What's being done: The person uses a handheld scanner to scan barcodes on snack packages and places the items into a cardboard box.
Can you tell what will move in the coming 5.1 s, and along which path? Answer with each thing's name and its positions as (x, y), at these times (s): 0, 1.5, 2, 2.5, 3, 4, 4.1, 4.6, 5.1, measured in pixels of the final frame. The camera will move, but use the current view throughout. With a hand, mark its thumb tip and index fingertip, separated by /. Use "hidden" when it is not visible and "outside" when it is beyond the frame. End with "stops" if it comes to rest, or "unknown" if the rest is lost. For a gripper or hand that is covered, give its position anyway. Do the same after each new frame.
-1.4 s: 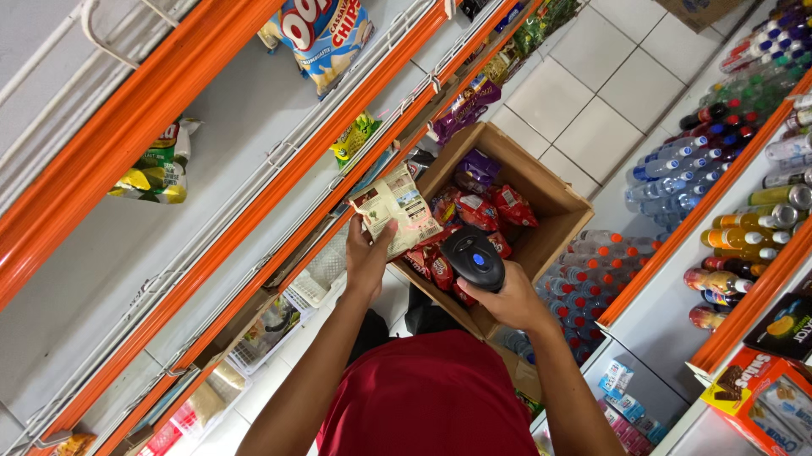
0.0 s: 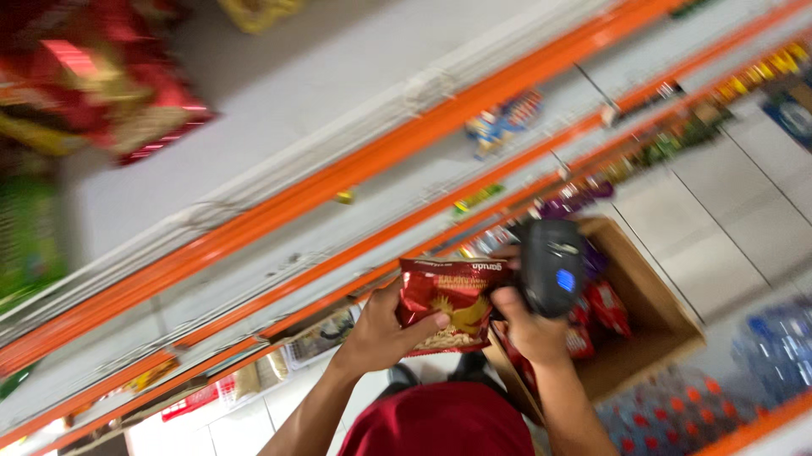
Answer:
black handheld barcode scanner: (553, 266) (103, 146) (438, 253) (576, 292) (523, 284) (601, 317) (596, 322) (550, 351) (514, 360)
red Garuda peanut bag: (447, 304) (143, 73) (110, 68) stops
red Garuda peanut bag: hidden hidden hidden (507, 292) (503, 287) (548, 311) (533, 320) (474, 300) (453, 284)
left hand: (443, 319)/(435, 287) (97, 158)/(40, 151) (401, 263)/(399, 262) (493, 338)/(498, 322) (495, 333)/(506, 313) (525, 330)/(514, 288) (512, 341)/(504, 291) (476, 317)/(466, 278) (464, 300)/(446, 268)
right hand: (498, 291)/(514, 263) (157, 188)/(116, 121) (446, 278)/(454, 239) (555, 299)/(561, 295) (496, 284)/(511, 279) (553, 314)/(564, 305) (546, 320)/(557, 311) (526, 360)/(537, 352) (493, 378)/(505, 358)

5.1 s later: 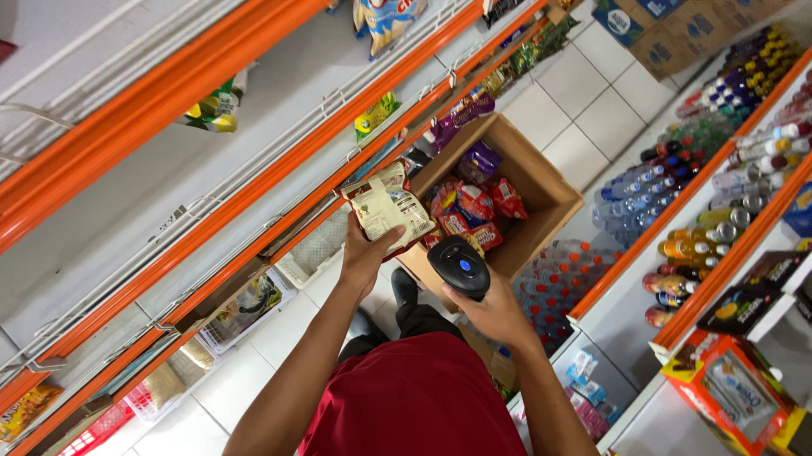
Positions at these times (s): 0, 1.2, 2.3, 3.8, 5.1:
black handheld barcode scanner: (459, 266) (240, 190) outside (465, 218) (502, 224)
red Garuda peanut bag: (390, 210) (23, 301) outside hidden hidden
left hand: (401, 230)/(374, 206) (138, 275)/(94, 239) outside (429, 273)/(428, 259) (456, 250)/(431, 218)
right hand: (446, 288)/(451, 268) (238, 237)/(217, 208) outside (452, 231)/(463, 224) (478, 238)/(479, 229)

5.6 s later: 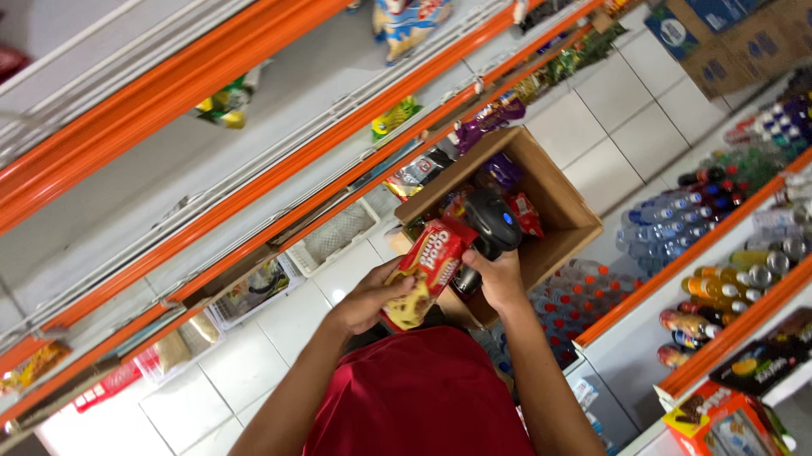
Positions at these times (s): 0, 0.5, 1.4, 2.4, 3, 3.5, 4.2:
black handheld barcode scanner: (492, 220) (445, 200) (447, 191) (415, 228) (466, 191) (401, 264) (383, 267)
red and yellow Good Time cookie pack: (426, 272) (382, 238) (381, 249) (384, 255) (412, 246) (369, 215) (365, 214)
left hand: (413, 279)/(421, 261) (337, 302)/(318, 250) (332, 299)/(327, 258) (316, 255)/(312, 241) (338, 257)/(337, 260) (314, 245)/(313, 256) (310, 248)/(310, 260)
right hand: (463, 253)/(482, 212) (413, 238)/(430, 229) (418, 229)/(424, 198) (401, 286)/(404, 230) (441, 228)/(444, 184) (390, 295)/(392, 278) (373, 297)/(376, 284)

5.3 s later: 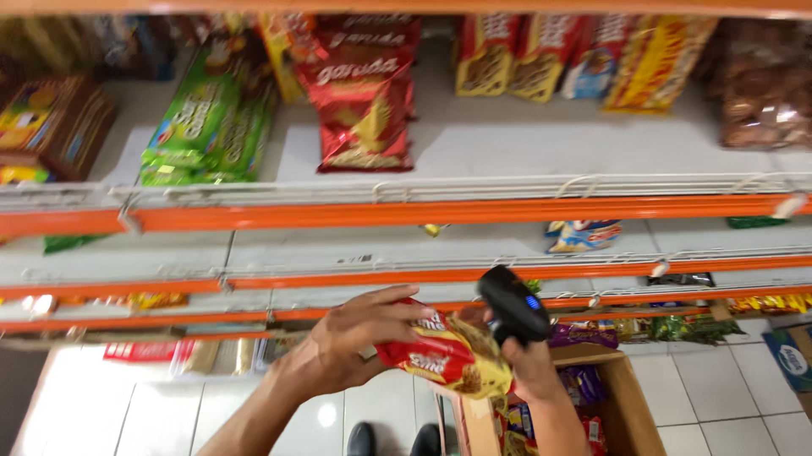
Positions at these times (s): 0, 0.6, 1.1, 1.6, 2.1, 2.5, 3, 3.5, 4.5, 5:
black handheld barcode scanner: (514, 305) (570, 196) (544, 89) (522, 53) (562, 277) (530, 431) (527, 414) (501, 413) outside outside
red and yellow Good Time cookie pack: (444, 350) (549, 128) (554, 13) outside (684, 176) stops
red and yellow Good Time cookie pack: hidden hidden hidden hidden hidden hidden (490, 413) (489, 403) (572, 449) (555, 427)
left hand: (401, 366)/(409, 333) (515, 222)/(492, 124) (504, 120)/(476, 42) (469, 64)/(462, 27) (489, 264)/(491, 258) (492, 434)/(506, 416) (476, 435)/(484, 431) (478, 443)/(491, 434) (567, 444)/(568, 417) (555, 397)/(564, 413)
right hand: (515, 346)/(496, 303) (515, 208)/(532, 186) (527, 129)/(541, 92) (515, 96)/(524, 86) (532, 289)/(562, 269) (512, 434)/(515, 434) (508, 419)/(513, 420) (481, 421)/(501, 428) outside outside

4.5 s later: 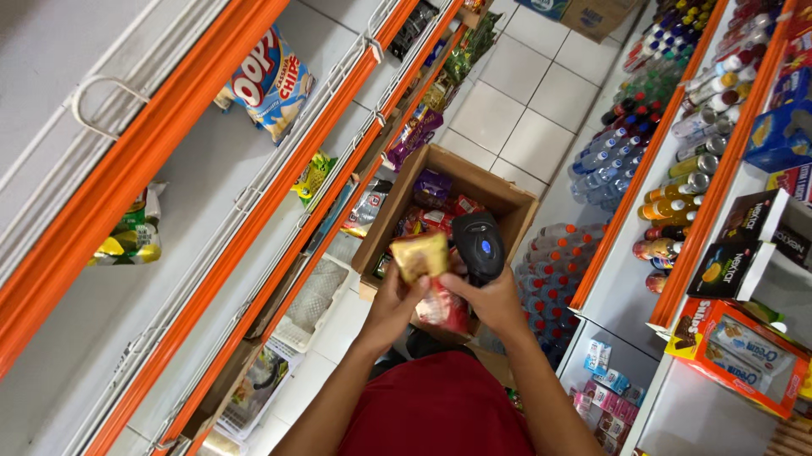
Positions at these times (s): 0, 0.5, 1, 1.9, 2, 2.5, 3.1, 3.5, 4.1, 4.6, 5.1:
black handheld barcode scanner: (478, 246) (474, 264) (480, 252) (488, 253) (503, 255) (540, 238) (523, 243) (437, 274) (425, 278) (425, 277) (419, 280)
red and yellow Good Time cookie pack: (430, 281) (409, 281) (406, 265) (398, 251) (399, 246) (450, 259) (418, 233) (403, 226) (393, 230) stops
left hand: (428, 278)/(418, 251) (391, 260)/(416, 249) (378, 255)/(388, 223) (407, 263)/(369, 229) (400, 267)/(364, 220) (396, 256)/(405, 221) (373, 242)/(373, 250) (359, 239)/(362, 245) (352, 244)/(356, 248) stops
right hand: (443, 280)/(454, 253) (445, 294)/(452, 275) (445, 293)/(456, 256) (450, 279)/(467, 257) (464, 277)/(473, 257) (488, 254)/(507, 235) (498, 253)/(502, 244) (429, 311)/(427, 301) (413, 311)/(411, 311) (409, 309)/(410, 316) (405, 312)/(406, 315)

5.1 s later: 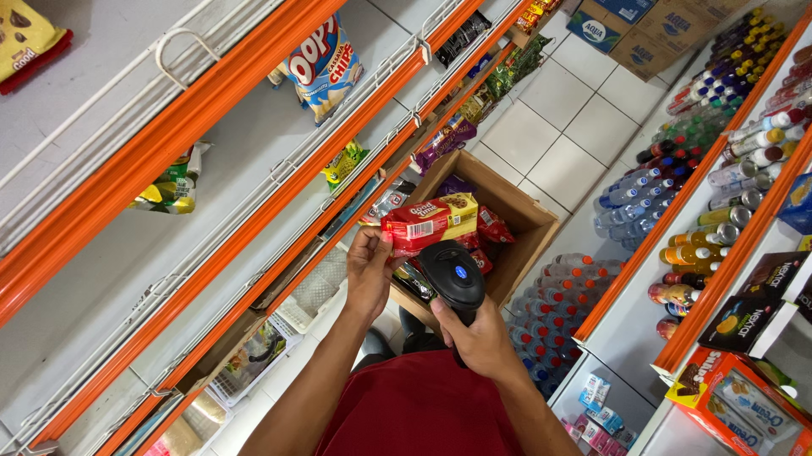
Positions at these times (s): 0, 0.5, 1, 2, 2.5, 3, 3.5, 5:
black handheld barcode scanner: (452, 274) (429, 284) (428, 279) (349, 185) (79, 120) outside outside (366, 240)
red and yellow Good Time cookie pack: (430, 223) (420, 222) (417, 222) (316, 245) outside outside outside outside
left hand: (387, 235)/(389, 236) (371, 233)/(376, 236) (368, 236)/(370, 237) (295, 280)/(277, 230) outside outside outside (342, 250)/(335, 237)
right hand: (434, 302)/(434, 306) (411, 313)/(418, 302) (409, 312)/(416, 310) (329, 262)/(324, 193) (66, 210)/(54, 178) outside outside (363, 271)/(369, 239)

